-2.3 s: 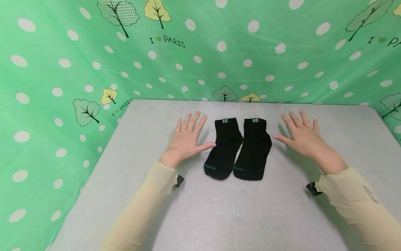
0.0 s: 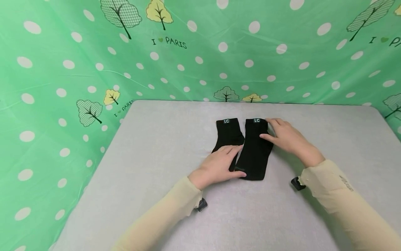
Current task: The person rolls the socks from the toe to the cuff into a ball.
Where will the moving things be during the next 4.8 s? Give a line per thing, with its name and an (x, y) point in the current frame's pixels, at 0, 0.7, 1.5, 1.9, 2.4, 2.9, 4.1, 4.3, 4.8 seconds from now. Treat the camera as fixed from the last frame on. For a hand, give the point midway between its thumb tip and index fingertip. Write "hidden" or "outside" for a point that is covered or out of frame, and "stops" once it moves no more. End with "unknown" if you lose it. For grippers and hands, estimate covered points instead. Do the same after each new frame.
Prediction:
black ankle sock with LC logo: (255, 150) (256, 150) (255, 150) (254, 147) (250, 144) (243, 140) (229, 144) stops
left hand: (243, 160) (242, 163) (240, 161) (238, 160) (232, 158) (225, 154) (209, 159) (208, 160) (206, 161)
right hand: (262, 127) (262, 122) (263, 123) (261, 119) (258, 113) (251, 108) (235, 116) (236, 118) (239, 120)

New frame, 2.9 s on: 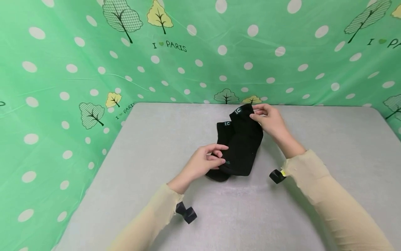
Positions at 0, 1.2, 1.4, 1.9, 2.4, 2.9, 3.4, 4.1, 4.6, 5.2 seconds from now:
black ankle sock with LC logo: (242, 142) (229, 145) (228, 146) (228, 147) (228, 149) (227, 149) (229, 147) (232, 147) stops
black ankle sock with LC logo: (223, 138) hidden hidden hidden hidden hidden (228, 151) (230, 167) stops
left hand: (225, 155) (209, 160) (209, 161) (207, 163) (203, 170) (206, 175) (208, 171) (217, 168) (224, 169) (221, 170)
right hand: (250, 110) (235, 118) (236, 119) (239, 121) (244, 130) (233, 153) (222, 175) (230, 169) (238, 170) (240, 169)

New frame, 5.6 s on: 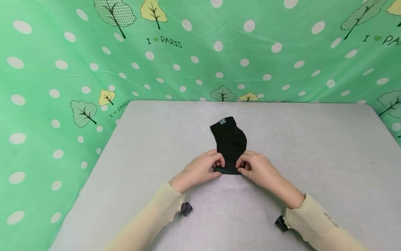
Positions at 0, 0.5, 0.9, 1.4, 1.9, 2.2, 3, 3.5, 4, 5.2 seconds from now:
black ankle sock with LC logo: (230, 167) (230, 164) (230, 162) (229, 159) (230, 158) (229, 156) (229, 152) stops
left hand: (220, 171) (219, 165) (219, 162) (219, 157) (220, 159) (219, 157) (220, 153) (218, 154) (217, 153) (221, 151)
right hand: (237, 170) (237, 169) (237, 166) (238, 159) (239, 156) (237, 157) (237, 155) (237, 158) (238, 155) (237, 152)

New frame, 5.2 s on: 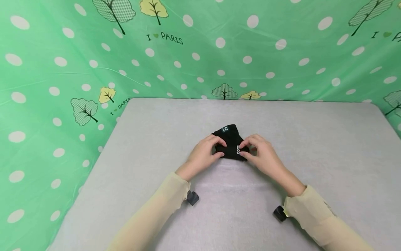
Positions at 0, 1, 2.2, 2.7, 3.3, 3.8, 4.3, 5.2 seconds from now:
black ankle sock with LC logo: (231, 152) (229, 148) (230, 149) (229, 145) (234, 140) (230, 136) (231, 138) (230, 141)
left hand: (223, 151) (221, 147) (221, 146) (219, 141) (226, 139) (224, 132) (227, 138) (228, 135)
right hand: (239, 152) (236, 150) (234, 149) (233, 146) (235, 139) (232, 135) (234, 136) (242, 143)

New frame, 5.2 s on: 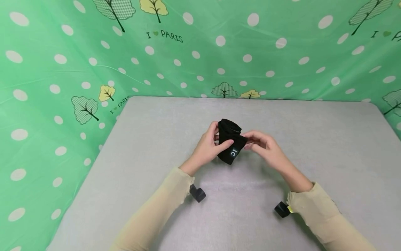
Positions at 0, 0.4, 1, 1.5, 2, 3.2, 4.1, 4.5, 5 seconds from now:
black ankle sock with LC logo: (231, 141) (232, 142) (236, 142) (240, 146) (244, 153) (246, 155) (235, 138) (228, 132) (233, 138)
black ankle sock with LC logo: (229, 139) (231, 140) (236, 140) (240, 145) (244, 153) (246, 155) (235, 136) (228, 132) (233, 137)
left hand: (228, 133) (226, 136) (233, 142) (237, 138) (244, 153) (249, 151) (232, 130) (221, 122) (227, 130)
right hand: (242, 142) (242, 141) (243, 142) (245, 141) (250, 142) (253, 144) (244, 145) (240, 153) (242, 147)

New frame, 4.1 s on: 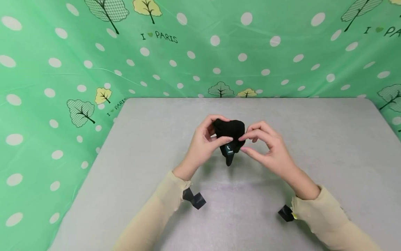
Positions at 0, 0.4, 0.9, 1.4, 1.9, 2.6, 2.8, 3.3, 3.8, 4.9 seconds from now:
black ankle sock with LC logo: (231, 137) (223, 131) (230, 137) (228, 140) (225, 137) (221, 138) (222, 137) (222, 137) (226, 136) (229, 134)
black ankle sock with LC logo: (231, 135) (223, 131) (230, 136) (228, 139) (225, 137) (221, 138) (222, 137) (222, 137) (226, 136) (229, 134)
left hand: (228, 129) (217, 122) (224, 130) (223, 134) (218, 132) (219, 133) (220, 132) (221, 131) (222, 135) (225, 135)
right hand: (240, 144) (236, 152) (238, 146) (234, 150) (229, 148) (227, 156) (231, 150) (230, 153) (239, 145) (240, 144)

